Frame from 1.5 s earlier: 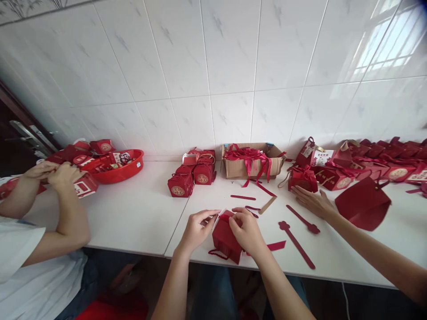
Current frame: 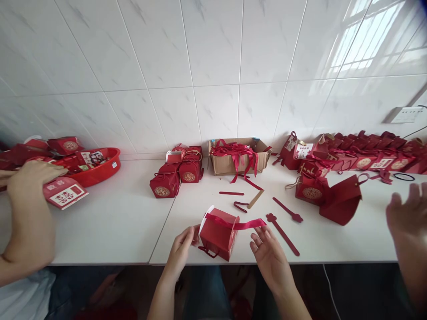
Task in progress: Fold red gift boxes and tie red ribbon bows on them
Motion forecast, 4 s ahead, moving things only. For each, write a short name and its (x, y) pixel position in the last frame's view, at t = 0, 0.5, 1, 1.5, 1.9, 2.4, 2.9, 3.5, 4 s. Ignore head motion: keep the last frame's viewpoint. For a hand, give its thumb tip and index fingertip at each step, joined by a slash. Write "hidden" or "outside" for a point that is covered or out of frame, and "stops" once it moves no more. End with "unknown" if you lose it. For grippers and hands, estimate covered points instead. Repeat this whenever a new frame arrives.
small red gift box with cord handles: (218, 234) (218, 234) (218, 234) (220, 238) (222, 239) (235, 238) stops
red satin ribbon: (230, 224) (230, 224) (227, 222) (248, 211) (246, 202) (255, 198) (240, 180) (227, 199) (229, 198)
left hand: (196, 229)/(201, 238) (194, 210)/(201, 205) (177, 206)/(175, 212) (185, 191)/(181, 191) (199, 181)/(197, 183) (215, 182)/(211, 182) (237, 181)/(236, 183) (225, 185)/(230, 200) (231, 188)/(239, 200)
right hand: (266, 231)/(264, 226) (268, 228)/(268, 229) (275, 221)/(274, 217) (272, 190)/(265, 189) (257, 176)/(250, 182) (262, 171)/(252, 173) (243, 181)/(232, 183) (246, 194)/(235, 201) (246, 192)/(230, 197)

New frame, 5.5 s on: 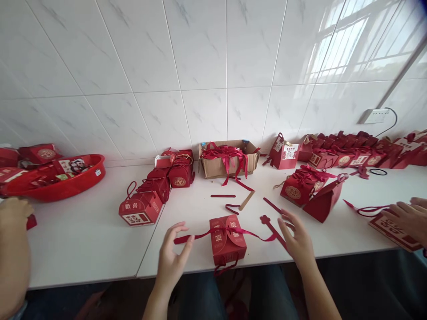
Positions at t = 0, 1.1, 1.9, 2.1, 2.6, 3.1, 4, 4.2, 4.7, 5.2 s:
small red gift box with cord handles: (228, 240) (227, 242) (231, 241) (230, 242) (232, 251) (230, 252) (225, 247) stops
left hand: (190, 236)/(187, 230) (217, 232)/(206, 240) (210, 244)/(211, 253) (213, 226)/(221, 228) (222, 235)/(234, 223) (224, 234)/(231, 238) (214, 237)/(215, 241) (220, 233)/(219, 239) (216, 226)/(214, 231) (214, 225)/(213, 228)
right hand: (279, 219)/(279, 211) (237, 226)/(247, 227) (248, 222)/(245, 229) (246, 222)/(241, 230) (231, 234)/(234, 241) (234, 238)/(235, 242) (247, 242)/(240, 231) (227, 241)/(221, 234) (224, 238)/(223, 239) (224, 237)/(224, 239)

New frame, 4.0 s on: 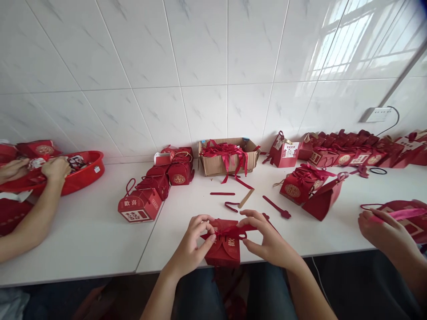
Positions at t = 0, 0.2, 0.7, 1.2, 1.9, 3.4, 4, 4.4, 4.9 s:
red satin ribbon: (225, 232) (224, 232) (222, 229) (221, 228) (214, 232) (225, 235) (226, 236) (226, 236) (222, 234)
left hand: (213, 234)/(213, 239) (219, 230)/(217, 236) (215, 224)/(212, 229) (213, 222)/(211, 226) (205, 232)/(203, 241) (215, 222)/(220, 230) (213, 219)/(217, 222) (212, 219)/(215, 221) (198, 233)/(203, 228)
right hand: (245, 240)/(238, 229) (225, 238)/(220, 231) (223, 235)/(221, 237) (223, 235)/(222, 236) (222, 231)/(223, 235) (237, 238)/(238, 249) (236, 247)/(248, 261) (237, 248)/(248, 263) (233, 275)/(246, 227)

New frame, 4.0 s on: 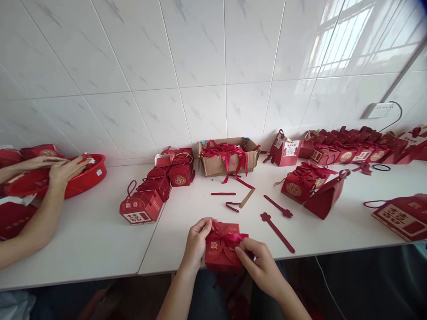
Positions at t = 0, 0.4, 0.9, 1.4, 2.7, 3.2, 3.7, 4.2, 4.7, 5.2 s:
small red gift box with cord handles: (223, 248) (222, 246) (222, 248) (256, 199) (270, 160) stops
red satin ribbon: (225, 236) (226, 236) (224, 236) (260, 187) (270, 152) stops
small red gift box with cord handles: (140, 208) (140, 208) (140, 208) (140, 208) (155, 217) (218, 223) (215, 226) stops
long red paper strip with flower-shaped tip: (278, 232) (278, 232) (278, 232) hidden (265, 221) (250, 211) (250, 215) stops
left hand: (214, 220)/(217, 223) (212, 219)/(215, 221) (199, 233)/(204, 229) (207, 240)/(215, 235) (164, 222)/(134, 213) (215, 241)/(201, 216) (216, 244)/(199, 212) (214, 243)/(197, 213) stops
right hand: (238, 247)/(250, 261) (238, 248)/(249, 263) (235, 276)/(247, 227) (254, 208)/(266, 190) (269, 254)/(266, 237) (252, 229)/(248, 217) (230, 242)/(227, 244) (229, 233)/(233, 219) (228, 232)/(227, 217) (246, 210)/(242, 218)

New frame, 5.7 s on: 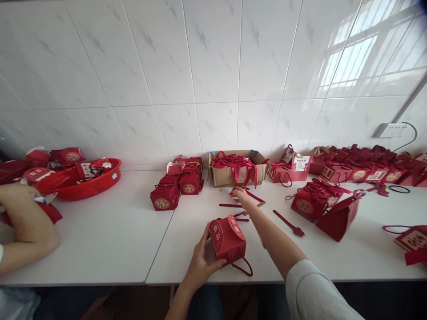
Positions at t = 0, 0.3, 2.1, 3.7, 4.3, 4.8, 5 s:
red satin ribbon: hidden (230, 181) (267, 211) (260, 212) (255, 211) (245, 214) (242, 217)

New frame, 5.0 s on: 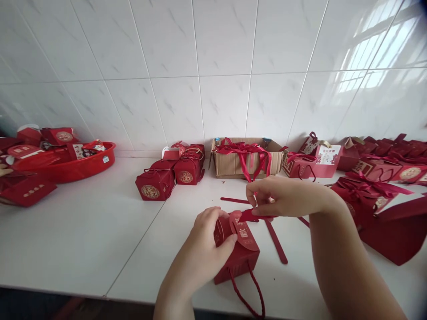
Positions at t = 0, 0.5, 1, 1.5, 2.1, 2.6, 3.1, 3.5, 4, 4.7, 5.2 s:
red satin ribbon: (250, 214) (248, 217) (248, 216) (249, 214) (250, 225) (244, 189) (244, 210) (244, 225) (251, 234) (245, 234) (230, 232)
left hand: (234, 233)/(231, 215) (234, 233)/(235, 220) (235, 229)/(238, 220) (235, 227)/(238, 220) (231, 219)/(235, 223) (219, 223)/(211, 202) (214, 222)/(210, 213) (200, 217)/(202, 209) (201, 217)/(202, 209) (203, 217)/(204, 209) (189, 206)/(189, 198)
right hand: (258, 212)/(262, 210) (253, 217)/(260, 215) (256, 214)/(263, 212) (255, 213)/(264, 212) (246, 218)/(237, 212) (248, 185)/(250, 193) unknown

